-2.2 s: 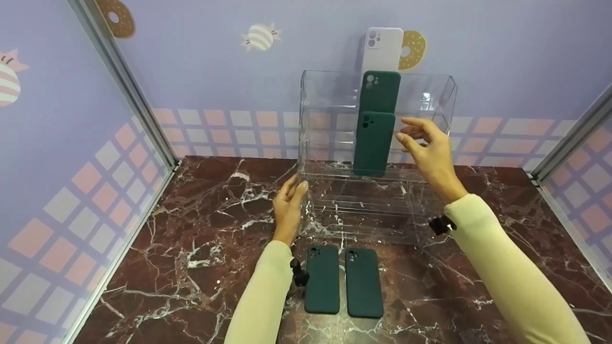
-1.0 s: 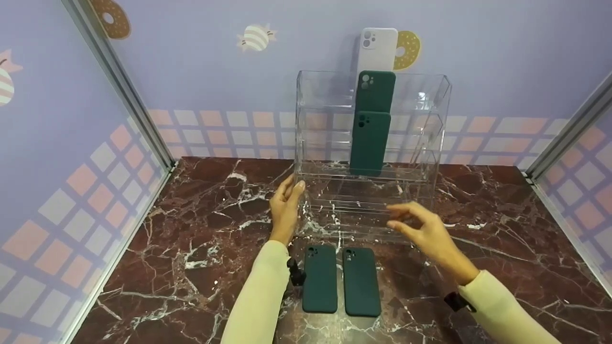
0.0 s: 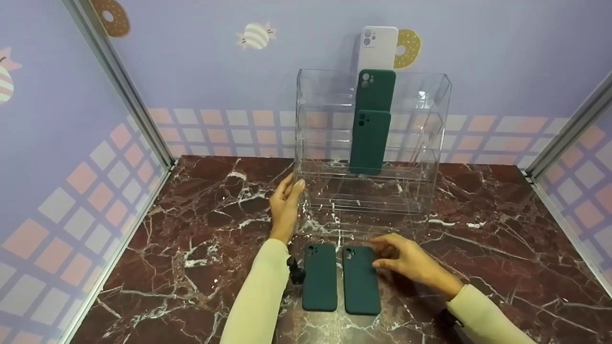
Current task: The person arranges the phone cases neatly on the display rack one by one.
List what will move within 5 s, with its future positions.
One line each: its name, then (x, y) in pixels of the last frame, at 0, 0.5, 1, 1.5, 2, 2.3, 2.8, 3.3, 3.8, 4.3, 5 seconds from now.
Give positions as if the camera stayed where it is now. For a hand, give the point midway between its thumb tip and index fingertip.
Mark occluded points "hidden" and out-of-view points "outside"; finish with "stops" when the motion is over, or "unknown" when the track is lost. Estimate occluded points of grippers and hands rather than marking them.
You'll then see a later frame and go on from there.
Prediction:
dark green phone case: (361, 280) (361, 280) (362, 284) (363, 281) (367, 267) (369, 256) (373, 219) (377, 182) (375, 166) (370, 168) (367, 175)
right hand: (368, 249) (363, 255) (365, 259) (367, 255) (373, 237) (376, 229) (383, 197) (392, 163) (388, 145) (381, 147) (377, 154)

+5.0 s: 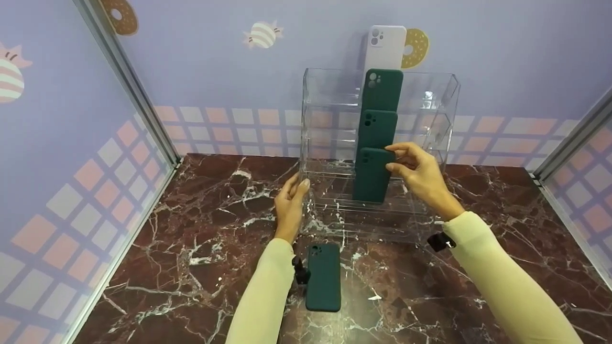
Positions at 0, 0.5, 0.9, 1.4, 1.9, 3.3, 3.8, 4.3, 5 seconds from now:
right hand: (383, 155) (383, 155) (382, 155) (382, 153) (387, 153) (343, 233) (332, 241) (327, 247) (328, 253)

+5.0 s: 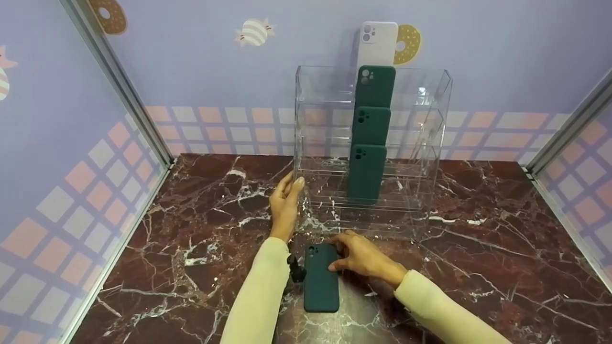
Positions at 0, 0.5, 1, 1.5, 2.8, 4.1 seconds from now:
dark green phone case: (321, 277) (325, 280) (331, 277) (339, 261) (367, 202) (363, 205)
right hand: (324, 251) (330, 254) (335, 248) (344, 230) (377, 182) (370, 184)

